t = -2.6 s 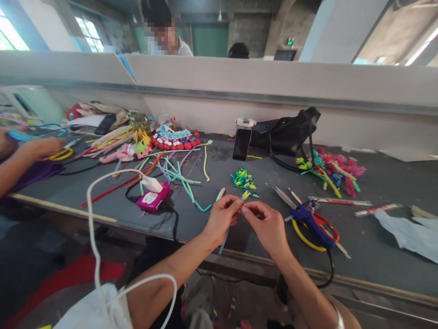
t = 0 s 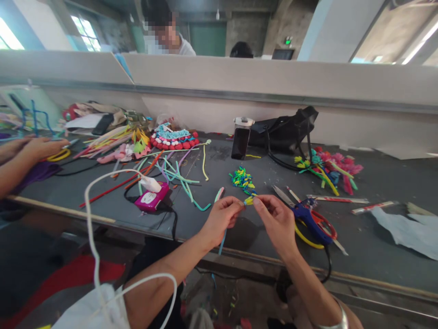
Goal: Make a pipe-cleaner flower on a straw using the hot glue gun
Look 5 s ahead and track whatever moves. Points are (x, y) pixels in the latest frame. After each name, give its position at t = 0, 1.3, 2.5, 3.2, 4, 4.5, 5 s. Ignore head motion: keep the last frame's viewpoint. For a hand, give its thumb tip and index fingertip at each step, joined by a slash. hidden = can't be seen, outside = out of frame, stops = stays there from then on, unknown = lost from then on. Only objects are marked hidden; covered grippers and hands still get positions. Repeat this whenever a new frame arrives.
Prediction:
blue hot glue gun: (309, 219) (309, 219) (303, 215) (338, 206) (277, 211) stops
yellow pipe-cleaner flower on teal stems: (244, 203) (228, 187) (228, 186) (233, 190) (237, 194) stops
left hand: (245, 204)/(242, 210) (231, 186)/(231, 193) (229, 185)/(229, 193) (234, 188)/(233, 198) (237, 191)/(236, 202) stops
right hand: (256, 201)/(253, 200) (260, 207)/(258, 208) (301, 220)/(314, 212) (319, 211)/(318, 211) (270, 224)/(264, 216) stops

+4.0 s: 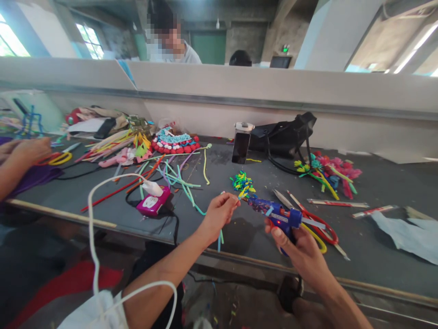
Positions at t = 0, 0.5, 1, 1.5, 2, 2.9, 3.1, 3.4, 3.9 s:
blue hot glue gun: (281, 216) (281, 216) (282, 216) (284, 216) (292, 216) (305, 214) (310, 223) stops
right hand: (273, 228)/(266, 221) (273, 228)/(267, 222) (273, 228)/(268, 222) (274, 227)/(270, 222) (281, 226)/(282, 217) (301, 217)/(314, 213) (289, 204)/(290, 201) (260, 198)/(258, 198) (261, 201)/(259, 203)

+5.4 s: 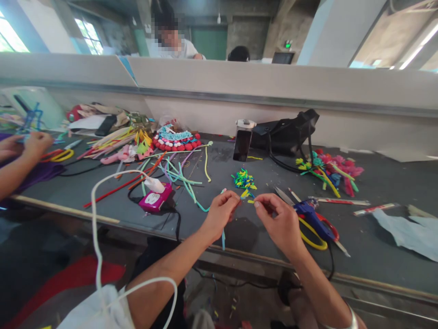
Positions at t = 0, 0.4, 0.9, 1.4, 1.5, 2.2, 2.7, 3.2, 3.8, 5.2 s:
left hand: (242, 197)/(238, 205) (245, 199)/(241, 209) (244, 201)/(242, 209) (245, 203)/(242, 210) (245, 203)/(243, 210) (242, 196)/(239, 206) (245, 195)/(242, 204) (240, 192)/(239, 200) (240, 194)/(243, 197) (241, 193)/(243, 198)
right hand: (258, 203)/(255, 205) (258, 206)/(254, 208) (257, 206)/(254, 208) (256, 206)/(254, 208) (256, 206)/(254, 208) (263, 201)/(260, 199) (264, 203)/(261, 203) (270, 200)/(267, 201) (268, 198)/(264, 199) (278, 194)/(274, 193)

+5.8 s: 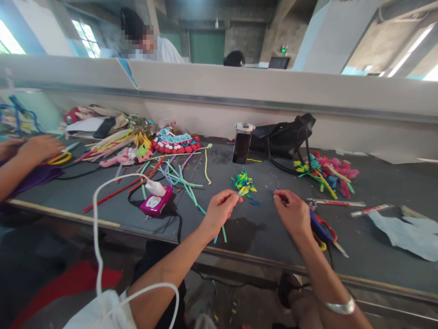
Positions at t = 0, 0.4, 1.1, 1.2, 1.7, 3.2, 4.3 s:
short yellow pipe-cleaner piece: hidden (254, 190) (256, 190) (259, 194) (259, 197) (249, 198) (249, 199)
left hand: (241, 195)/(241, 202) (237, 193)/(239, 199) (237, 191)/(238, 196) (237, 191)/(239, 196) (241, 196)/(242, 201) (247, 201)/(248, 207) (246, 203)/(246, 207)
right hand: (277, 195)/(274, 195) (267, 188)/(262, 189) (261, 192)/(261, 195) (261, 194)/(261, 197) (262, 196)/(259, 192) (254, 200)/(253, 201) (254, 201)/(252, 201)

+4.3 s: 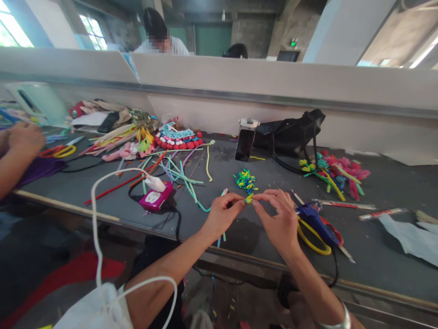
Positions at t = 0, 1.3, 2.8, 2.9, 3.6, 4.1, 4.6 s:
right hand: (255, 201)/(254, 200) (259, 200)/(258, 196) (257, 204)/(255, 202) (258, 205)/(256, 201) (258, 206)/(257, 206) (277, 194)/(275, 194) (269, 214)/(268, 213)

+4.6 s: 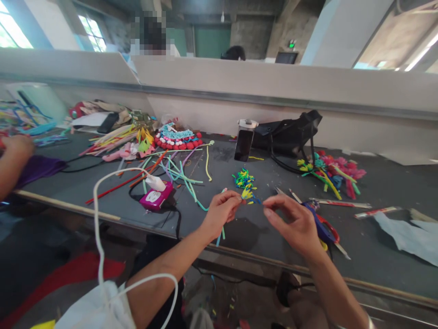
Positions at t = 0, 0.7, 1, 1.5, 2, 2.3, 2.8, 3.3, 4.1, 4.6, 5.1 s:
blue hot glue gun: (318, 224) (318, 224) (318, 224) (318, 224) (308, 217) (315, 212) (308, 217) (286, 219) (284, 218) (285, 217) (298, 211)
yellow pipe-cleaner flower on teal stems: (244, 197) (245, 197) (245, 197) (238, 190) (242, 193) (241, 192) (243, 193) (243, 194) (244, 194) (244, 193) (241, 191)
right hand: (267, 212)/(266, 210) (251, 205)/(251, 202) (251, 209)/(249, 215) (236, 272)/(235, 270) (305, 221)/(313, 208) (314, 217)/(320, 210) (300, 223)/(294, 217) (276, 223)/(273, 225) (272, 222)/(272, 220) (273, 222)/(274, 219) (291, 215)/(296, 208)

